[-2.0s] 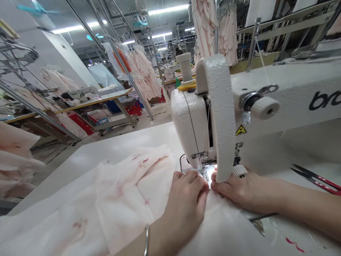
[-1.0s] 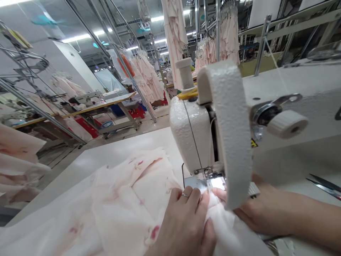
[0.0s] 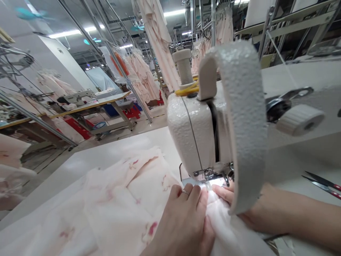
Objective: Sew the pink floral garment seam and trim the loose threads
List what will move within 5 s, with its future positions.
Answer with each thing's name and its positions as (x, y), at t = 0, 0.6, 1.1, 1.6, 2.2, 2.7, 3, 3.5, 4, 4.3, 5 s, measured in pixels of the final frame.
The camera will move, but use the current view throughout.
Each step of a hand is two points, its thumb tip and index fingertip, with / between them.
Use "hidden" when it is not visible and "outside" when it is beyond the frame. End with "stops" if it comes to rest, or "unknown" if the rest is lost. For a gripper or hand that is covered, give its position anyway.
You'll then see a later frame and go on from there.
pink floral garment: (131, 206) (121, 240) (125, 218) (127, 218) (122, 219) (128, 209) (126, 208) (128, 206) (131, 205) (128, 201) (128, 208)
left hand: (205, 215)/(208, 200) outside/(214, 217) (215, 221)/(208, 196) (210, 220)/(216, 216) (212, 225)/(218, 208) (207, 227)/(215, 207) (209, 223)/(216, 205) (205, 220)/(215, 203) (207, 216)/(214, 198) (212, 217)/(215, 201) (209, 219)/(216, 200)

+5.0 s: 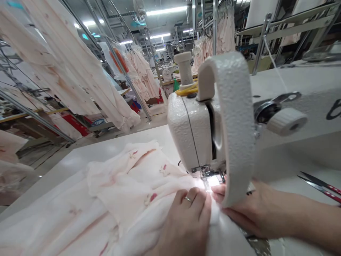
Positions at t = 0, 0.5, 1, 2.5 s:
pink floral garment: (128, 203) (126, 207) (126, 226) (125, 209)
left hand: (205, 215)/(213, 197) (198, 205)/(208, 206) (203, 214)/(217, 203) (204, 212)/(213, 200)
right hand: (228, 208)/(231, 215) outside/(220, 255) (238, 253)/outside (235, 224)/(217, 213)

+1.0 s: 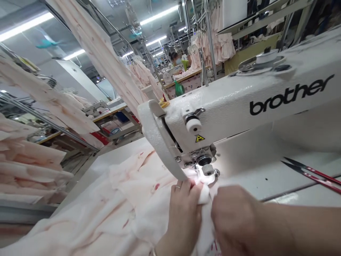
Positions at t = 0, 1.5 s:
pink floral garment: (133, 203) (134, 193)
right hand: (211, 220)/(217, 229) (212, 201)/(200, 194)

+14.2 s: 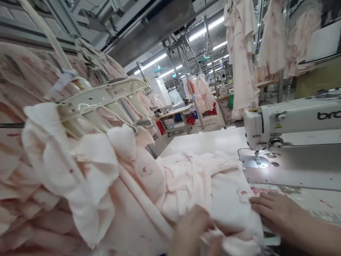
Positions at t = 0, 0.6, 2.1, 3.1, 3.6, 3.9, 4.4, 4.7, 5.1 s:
pink floral garment: (200, 196) (173, 204) (200, 189) (205, 178) (204, 182) (201, 186) stops
left hand: (218, 239)/(219, 235) (165, 174)/(168, 172) (237, 200)/(240, 202) (241, 177)/(247, 177) (232, 177)/(240, 177) (232, 180)/(239, 176) (217, 174)/(224, 172) (219, 177)/(225, 173) (218, 173)/(226, 171)
right hand: (261, 212)/(251, 213) (208, 171)/(208, 171) (271, 200)/(263, 204) (250, 187)/(254, 193) (248, 185)/(259, 199) (244, 182)/(253, 194) unknown

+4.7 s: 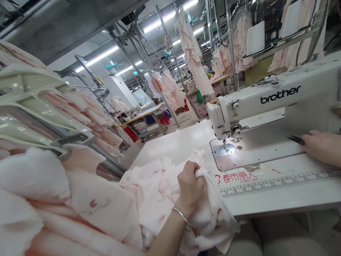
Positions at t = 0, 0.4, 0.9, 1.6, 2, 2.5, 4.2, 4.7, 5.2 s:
pink floral garment: (170, 199) (172, 201) (174, 200) (181, 208) (189, 210) (185, 209) (183, 202) stops
left hand: (194, 179)/(198, 174) (192, 177)/(199, 172) (186, 165)/(188, 171) (184, 172)/(190, 173) (187, 174)/(199, 166) (198, 165)/(200, 166) (194, 162)/(198, 161) (201, 172)/(206, 165) (219, 178)/(220, 180)
right hand: (295, 144)/(312, 147) (201, 186)/(206, 191) (194, 176)/(208, 191) (214, 190)/(215, 199) (219, 183)/(219, 187) (221, 181)/(222, 184) (225, 176)/(228, 179) unknown

